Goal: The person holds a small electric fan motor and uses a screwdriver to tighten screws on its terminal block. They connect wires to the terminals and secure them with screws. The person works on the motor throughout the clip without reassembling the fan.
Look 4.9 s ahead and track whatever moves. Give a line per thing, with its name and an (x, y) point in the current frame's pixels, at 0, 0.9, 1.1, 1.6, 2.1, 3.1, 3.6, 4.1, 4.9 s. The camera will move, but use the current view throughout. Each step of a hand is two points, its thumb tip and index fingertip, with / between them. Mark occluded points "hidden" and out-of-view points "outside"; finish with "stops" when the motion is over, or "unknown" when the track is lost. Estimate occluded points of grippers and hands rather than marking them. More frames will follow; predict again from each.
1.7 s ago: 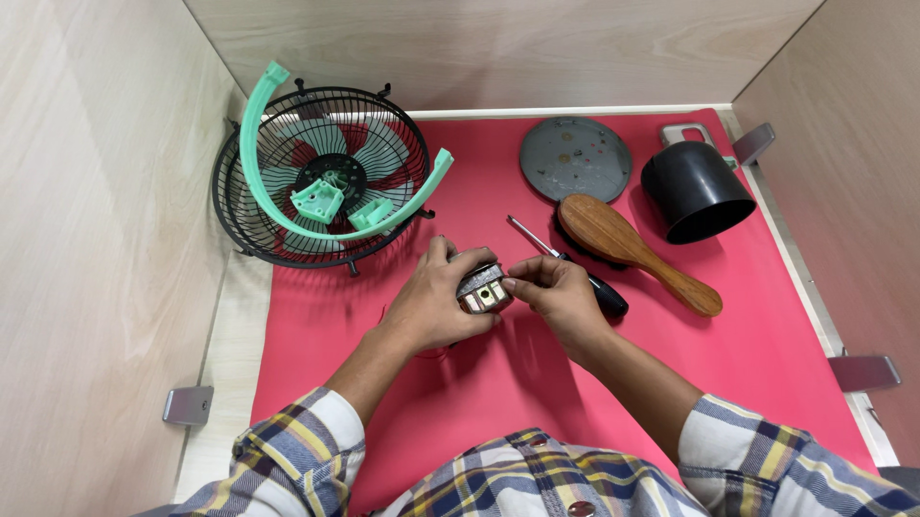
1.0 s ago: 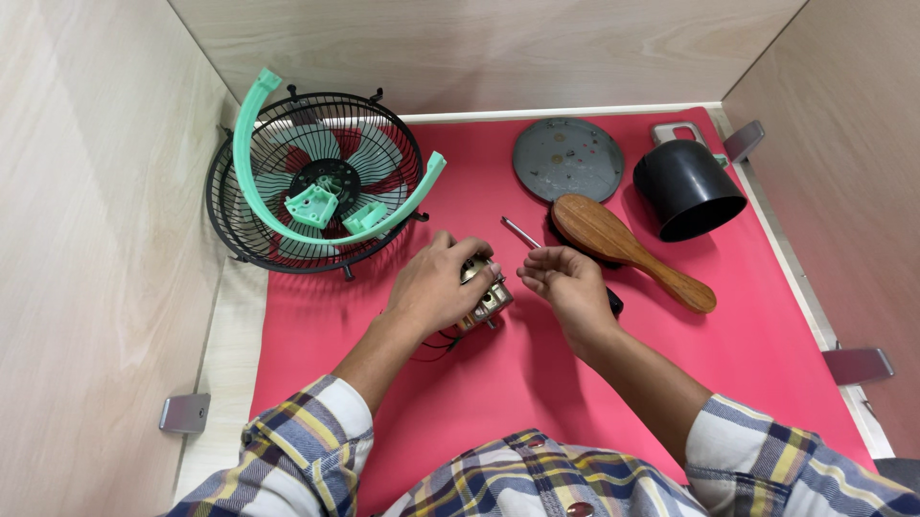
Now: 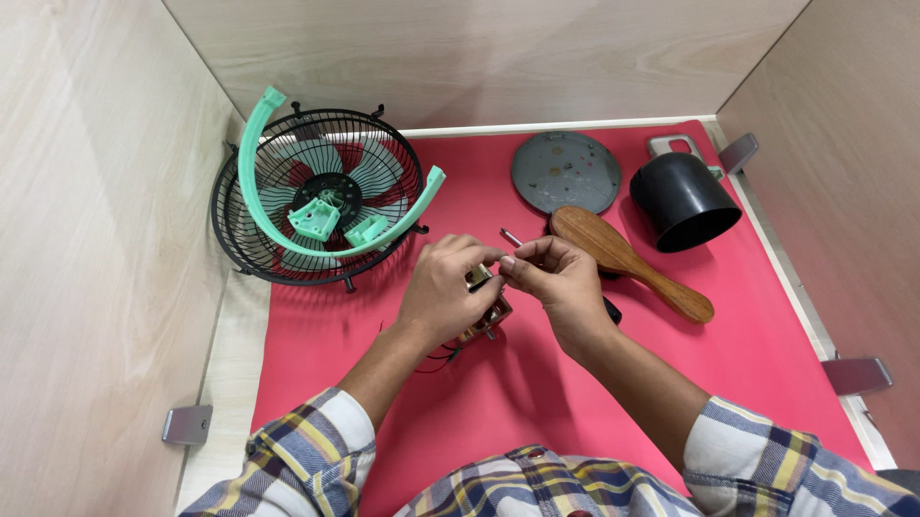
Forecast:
left hand: (499, 280)/(497, 262) (482, 264)/(478, 263) (480, 266)/(476, 265) (489, 271)/(478, 268) (487, 270)/(480, 269) (482, 269)/(480, 269) (489, 273)/(485, 273) (491, 271)/(480, 270) (483, 274)/(484, 273)
right hand: (511, 260)/(515, 255) (507, 287)/(501, 285) (511, 293)/(503, 285) stops

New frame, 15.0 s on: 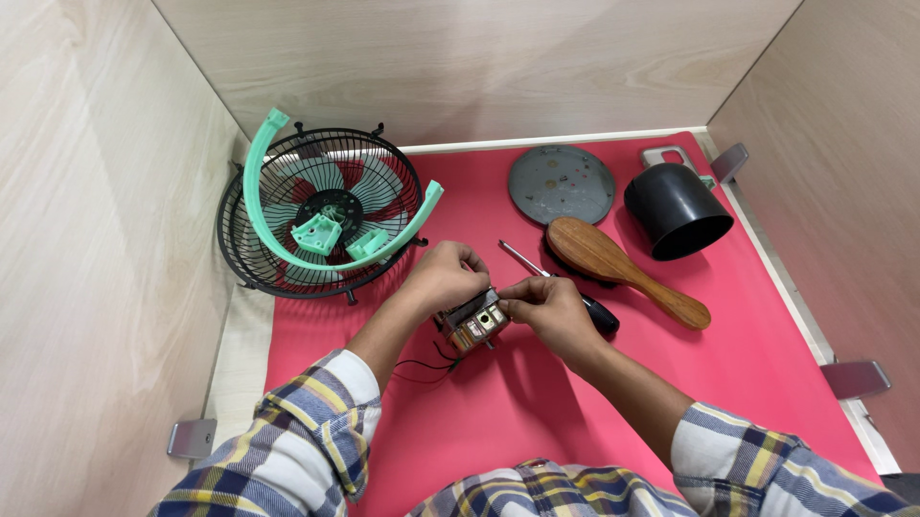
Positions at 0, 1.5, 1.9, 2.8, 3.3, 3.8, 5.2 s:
small metal fan motor with wires: (473, 317) (473, 318) (473, 318) (475, 301) (458, 296) stops
black-handled screwdriver: (559, 284) (559, 284) (559, 284) (556, 279) (554, 282) (553, 317) (549, 326)
left hand: (483, 281)/(480, 280) (483, 282)/(479, 282) (488, 281)/(479, 282) (497, 318)/(475, 270) (480, 296)/(446, 268) (484, 299)/(452, 270) (486, 302)/(458, 274)
right hand: (505, 303)/(499, 298) (504, 304)/(497, 299) (504, 306)/(499, 299) (559, 301)/(562, 278) (578, 313)/(576, 292) (585, 346)/(578, 323) (565, 351)/(565, 331)

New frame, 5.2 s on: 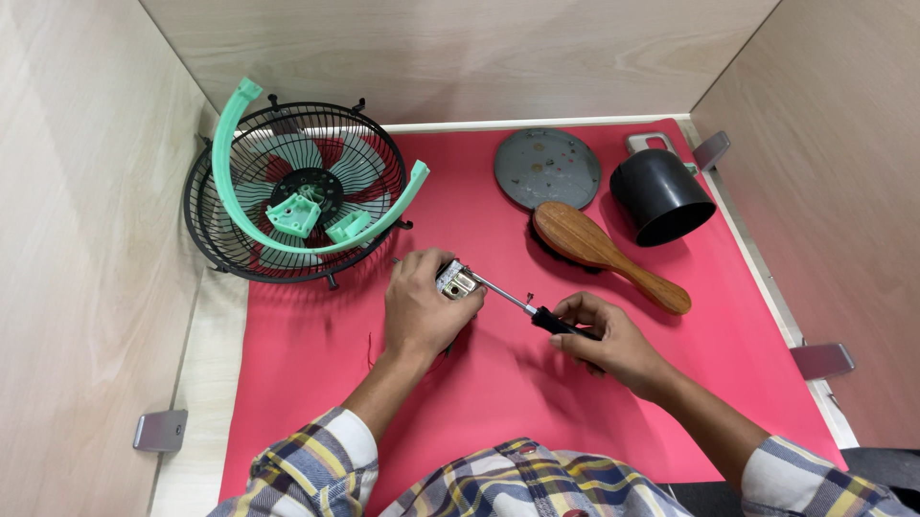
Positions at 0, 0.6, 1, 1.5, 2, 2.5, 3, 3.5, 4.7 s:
right hand: (556, 341)/(557, 321) (562, 335)/(558, 315) (566, 331)/(555, 329) (558, 343)/(563, 332) (565, 332)/(558, 337) (568, 324)/(555, 334) (558, 338)/(559, 334) (553, 351)/(558, 333) (556, 337)/(551, 343)

